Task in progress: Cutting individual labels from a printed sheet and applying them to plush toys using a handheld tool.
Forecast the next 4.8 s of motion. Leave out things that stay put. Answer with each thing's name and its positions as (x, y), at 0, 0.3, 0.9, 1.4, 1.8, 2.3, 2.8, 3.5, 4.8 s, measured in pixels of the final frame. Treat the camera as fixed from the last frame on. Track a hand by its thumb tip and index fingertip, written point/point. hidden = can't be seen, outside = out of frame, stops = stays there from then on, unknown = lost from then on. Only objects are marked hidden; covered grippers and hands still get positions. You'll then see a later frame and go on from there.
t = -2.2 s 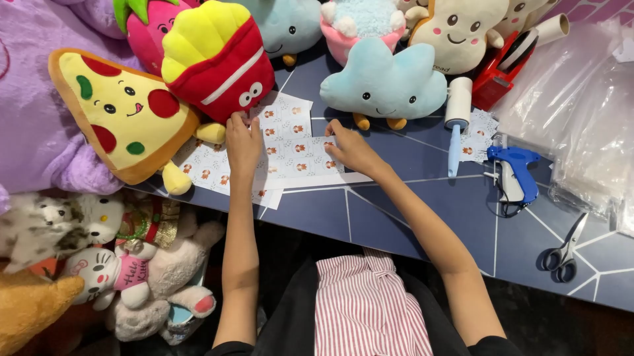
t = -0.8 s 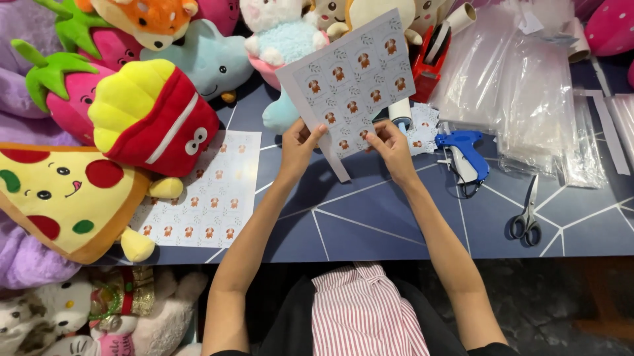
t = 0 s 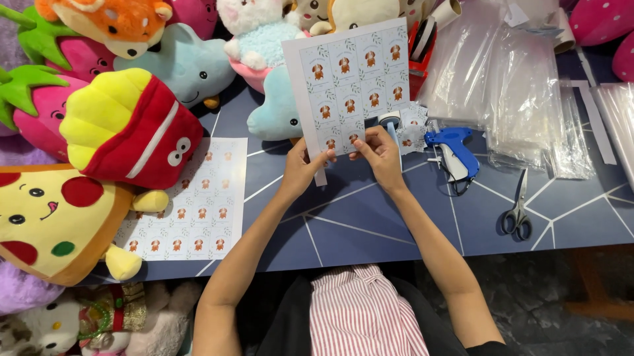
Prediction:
partly cut printed label sheet: (349, 89) (344, 83) (341, 80) (343, 87) (346, 86) (343, 87) (334, 73) (273, 60) (332, 74)
black-handled scissors: (518, 209) (518, 209) (518, 209) (517, 206) (508, 210) (506, 202) (411, 142) (333, 171) (342, 164)
left hand: (336, 149)/(330, 143) (329, 142)/(324, 143) (327, 144)/(325, 138) (332, 145)/(329, 137) (339, 148)/(334, 149) (337, 147)/(331, 147) (329, 139)/(323, 139) (291, 125)/(285, 125) (325, 139)/(315, 139)
right hand: (357, 141)/(359, 139) (356, 144)/(355, 145) (512, 218)/(520, 222) (515, 223)/(526, 228) (507, 229)/(515, 234) (506, 219)/(507, 221) (409, 169)/(402, 165) (331, 199)/(333, 185) (338, 192)/(335, 177)

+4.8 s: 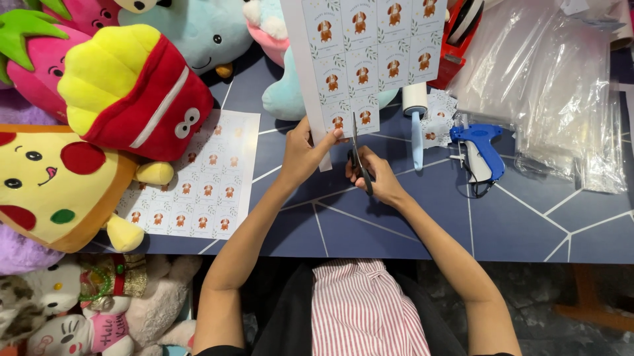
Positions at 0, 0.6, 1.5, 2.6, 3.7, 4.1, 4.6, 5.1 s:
partly cut printed label sheet: (363, 54) (365, 54) (369, 57) (365, 55) (365, 53) (364, 53) (359, 52) (373, 62)
left hand: (345, 128)/(333, 126) (347, 130)/(335, 131) (351, 133)/(338, 132) (349, 135)/(337, 133) (349, 133)/(335, 131) (350, 133)/(336, 133) (349, 136)/(335, 136) (356, 138)/(342, 138)
right hand: (352, 186)/(349, 167) (355, 187)/(349, 169) (355, 190)/(354, 169) (351, 183)/(356, 171) stops

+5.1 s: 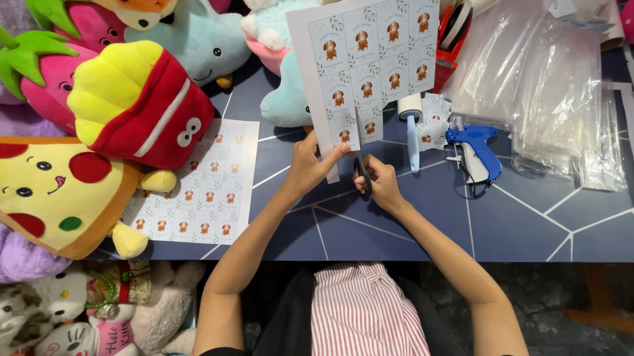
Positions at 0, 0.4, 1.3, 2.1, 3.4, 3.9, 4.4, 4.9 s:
partly cut printed label sheet: (364, 69) (366, 69) (364, 69) (361, 66) (359, 65) (357, 65) (331, 49) (288, 45)
black-handled scissors: (361, 153) (361, 153) (361, 153) (360, 152) (358, 151) (358, 152) (350, 156) (371, 144)
left hand: (350, 142)/(337, 142) (350, 143)/(337, 142) (349, 144)/(338, 141) (349, 140)/(336, 140) (349, 140)/(335, 138) (348, 140)/(335, 137) (332, 125)/(323, 125) (302, 115)/(299, 115)
right hand: (350, 178)/(357, 178) (351, 178)/(357, 178) (353, 176)/(360, 178) (351, 174)/(359, 177) (350, 171)/(360, 178) (349, 171)/(361, 178) (344, 178)/(355, 178) (369, 164)/(386, 164)

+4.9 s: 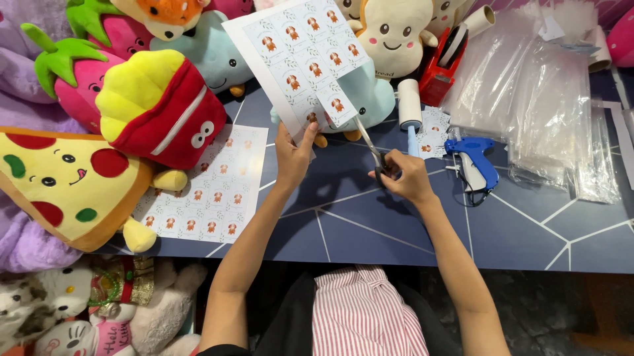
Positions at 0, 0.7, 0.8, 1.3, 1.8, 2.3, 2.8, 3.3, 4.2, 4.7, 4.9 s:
partly cut printed label sheet: (300, 55) (371, 77) (372, 82) (384, 120) (383, 109) (386, 103) (379, 106) (360, 96) (340, 88) (362, 102) (362, 102)
black-handled scissors: (373, 150) (460, 122) (477, 121) (452, 94) (458, 100) (471, 105) (457, 107) (470, 116) (354, 165) (360, 161) (357, 158)
left hand: (311, 118)/(308, 118) (334, 135)/(323, 121) (340, 140)/(326, 119) (346, 160)/(343, 130) (331, 116)/(337, 101) (349, 121)/(338, 102) (348, 121)/(337, 123) (325, 111)/(320, 121) (310, 109)/(302, 124) (330, 119)/(321, 133) (332, 120)/(324, 133)
right hand: (371, 169)/(387, 169) (437, 141)/(426, 135) (448, 136)/(437, 132) (413, 109)/(426, 105) (414, 112)/(428, 105) (425, 111)/(438, 93) (416, 116)/(427, 103) (429, 125)/(431, 122) (350, 186)/(355, 187) (354, 181)/(354, 183) (352, 177)/(347, 178)

